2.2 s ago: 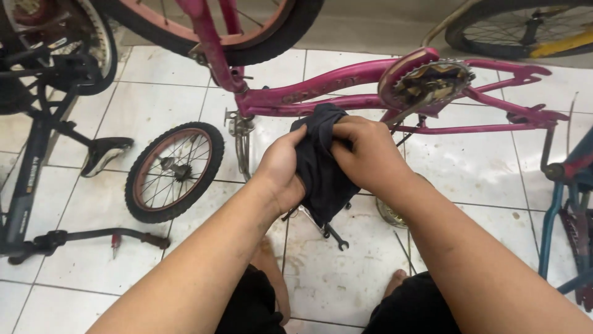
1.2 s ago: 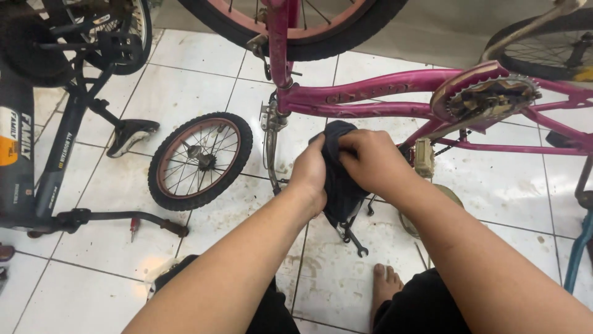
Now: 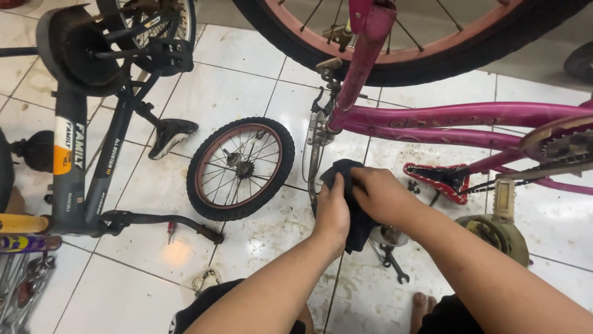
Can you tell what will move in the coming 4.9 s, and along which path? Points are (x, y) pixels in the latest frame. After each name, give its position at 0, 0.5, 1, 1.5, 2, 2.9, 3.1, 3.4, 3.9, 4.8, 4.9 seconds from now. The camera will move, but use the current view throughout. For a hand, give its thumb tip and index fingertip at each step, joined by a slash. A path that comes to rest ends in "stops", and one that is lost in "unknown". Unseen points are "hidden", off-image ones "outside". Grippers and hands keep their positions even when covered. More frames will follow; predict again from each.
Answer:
dark cloth rag: (354, 204) (389, 200) (478, 240) (496, 256) (496, 251) (509, 302) (503, 303) (479, 304) (432, 288) (420, 273) (419, 272)
small metal nuts and washers: hidden hidden hidden hidden hidden (491, 275) (482, 273) (465, 282) (427, 272) (420, 262) (417, 260)
left hand: (340, 169)/(337, 176) (379, 162)/(380, 165) (498, 195)/(490, 191) (537, 212)/(515, 206) (498, 203)/(490, 201) (515, 264)/(490, 250) (497, 262)/(481, 256) (468, 264)/(459, 262) (434, 257)/(427, 257) (421, 274)/(409, 255) (412, 279)/(407, 257)
right hand: (357, 189)/(350, 179) (399, 189)/(390, 175) (507, 232)/(495, 217) (525, 246)/(513, 234) (543, 233)/(521, 219) (555, 302)/(551, 265) (544, 305)/(547, 268) (511, 307)/(515, 275) (465, 290)/(477, 266) (438, 274)/(452, 258) (437, 273)/(448, 257)

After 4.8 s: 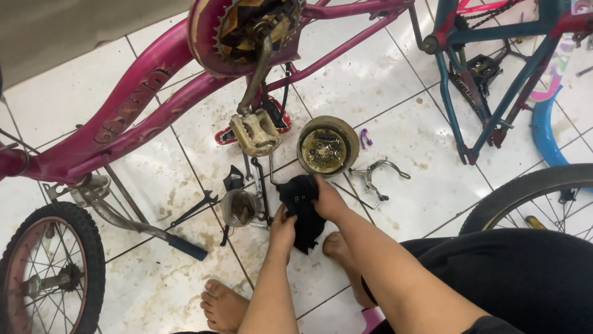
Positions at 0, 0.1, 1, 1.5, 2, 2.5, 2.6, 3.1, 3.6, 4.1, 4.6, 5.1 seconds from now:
small bicycle wheel with pink rim: (51, 283) (51, 283) (51, 283) (51, 283) (51, 283) (37, 296) (33, 299) (44, 286) stops
metal brake caliper: (375, 174) (375, 174) (375, 174) (375, 174) (375, 174) (375, 174) (375, 174) (375, 174) (369, 165) (370, 173) (372, 156) (361, 179)
left hand: (297, 214)/(285, 203) (297, 222)/(286, 205) (282, 233)/(284, 228) (212, 264)/(211, 263) (102, 287)/(48, 281) (106, 282)/(77, 285) (118, 273)/(72, 277) (240, 242)/(238, 245) (305, 227)/(302, 217) (306, 222)/(300, 217) (308, 224)/(303, 218) (300, 233)/(293, 225)
right hand: (312, 200)/(314, 176) (311, 199)/(311, 179) (281, 215)/(290, 214) (243, 267)/(255, 262) (186, 286)/(192, 267) (203, 269)/(208, 259) (210, 265)/(216, 256) (259, 233)/(265, 239) (347, 186)/(356, 175) (355, 186)/(366, 181) (366, 165)/(370, 168) (362, 192)/(365, 190)

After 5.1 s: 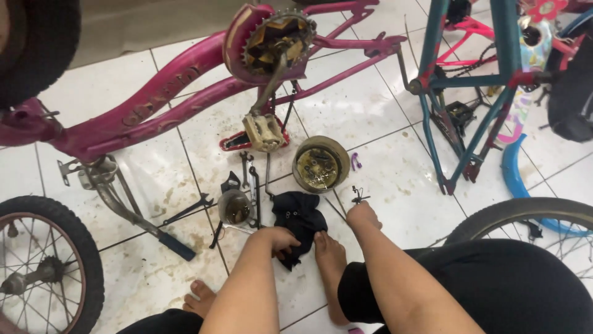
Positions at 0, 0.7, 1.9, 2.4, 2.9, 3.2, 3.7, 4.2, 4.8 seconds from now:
round tub of oily parts: (321, 164) (321, 164) (340, 168) (344, 171) (347, 166) stops
left hand: (299, 243)/(292, 237) (302, 246)/(293, 229) (300, 245)/(293, 231) (297, 242)/(294, 242) (197, 246)/(180, 243) (184, 250)/(171, 249) (187, 250)/(167, 251) (184, 252)/(163, 252) (182, 253)/(160, 253)
right hand: (359, 208)/(362, 208) (344, 203)/(351, 196) (342, 189)/(337, 200) (333, 191)/(324, 200) (290, 176)/(283, 186) (300, 114)/(278, 117) (282, 74)/(273, 75) (272, 69)/(265, 73) (266, 74)/(261, 78)

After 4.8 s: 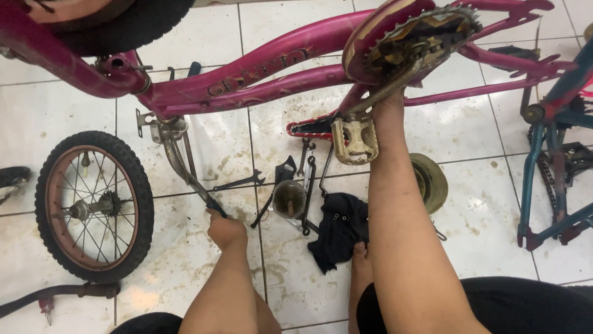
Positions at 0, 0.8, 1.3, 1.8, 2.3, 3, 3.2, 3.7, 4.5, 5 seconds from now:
pink children's bicycle: (287, 63) (285, 68) (282, 66) (275, 70) stops
left hand: (228, 218)/(208, 211) (223, 216)/(204, 209) (218, 212)/(199, 203) (255, 222)/(246, 214) (333, 254)/(325, 248) (347, 216)/(349, 209) (349, 215)/(350, 208) (347, 213)/(347, 207) (352, 217)/(344, 210) (351, 215)/(342, 213)
right hand: (390, 63)/(374, 63) (378, 67)/(366, 68) (382, 79)/(372, 79) (400, 131)/(391, 132) (356, 199)/(356, 195) (361, 218)/(360, 209) (360, 219)/(360, 210) (366, 207)/(365, 206) (419, 185)/(417, 188) (415, 186)/(416, 186)

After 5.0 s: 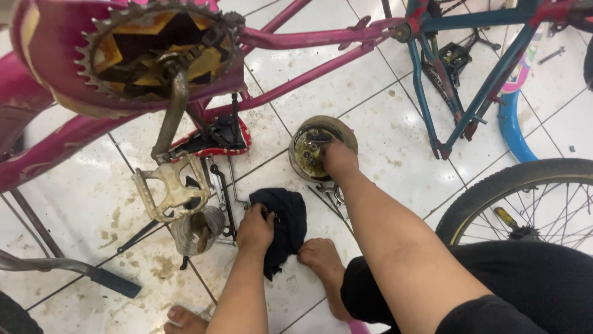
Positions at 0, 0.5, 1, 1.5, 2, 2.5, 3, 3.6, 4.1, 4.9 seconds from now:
left hand: (270, 213)/(264, 213) (271, 212)/(265, 212) (272, 212)/(266, 212) (272, 213)/(267, 212) (271, 211)/(268, 211) (271, 207)/(267, 210) (271, 207)/(268, 212) (272, 207)/(267, 212) (269, 204)/(266, 209) (261, 221)/(255, 216)
right hand: (323, 156)/(325, 153) (327, 153)/(327, 153) (330, 157)/(329, 153) (331, 157)/(331, 148) (332, 147)/(333, 150) (334, 148)/(336, 152) (332, 147)/(335, 150) (332, 152)/(335, 152) (318, 136)/(319, 131) (280, 211)/(286, 211)

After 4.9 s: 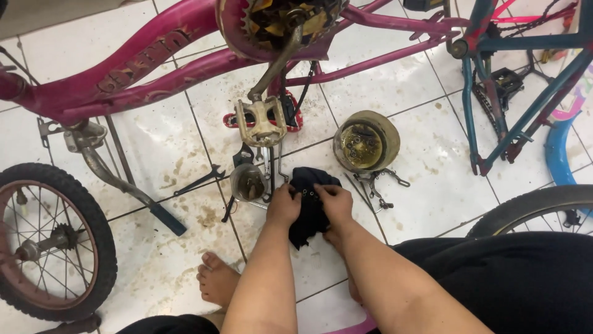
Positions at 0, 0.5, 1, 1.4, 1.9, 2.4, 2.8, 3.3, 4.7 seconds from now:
left hand: (298, 192)/(292, 190) (289, 204)/(289, 206) (287, 205)/(288, 208) (287, 205)/(288, 207) (290, 205)/(287, 204) (289, 205)/(282, 200) (287, 210)/(276, 204) (283, 208)/(280, 208) (291, 205)/(289, 207)
right hand: (317, 186)/(321, 190) (311, 176)/(308, 176) (309, 181)/(311, 174) (308, 183)/(310, 174) (306, 182)/(305, 172) (302, 186)/(298, 177) (304, 187)/(302, 181) (301, 190)/(298, 187) (308, 180)/(294, 182)

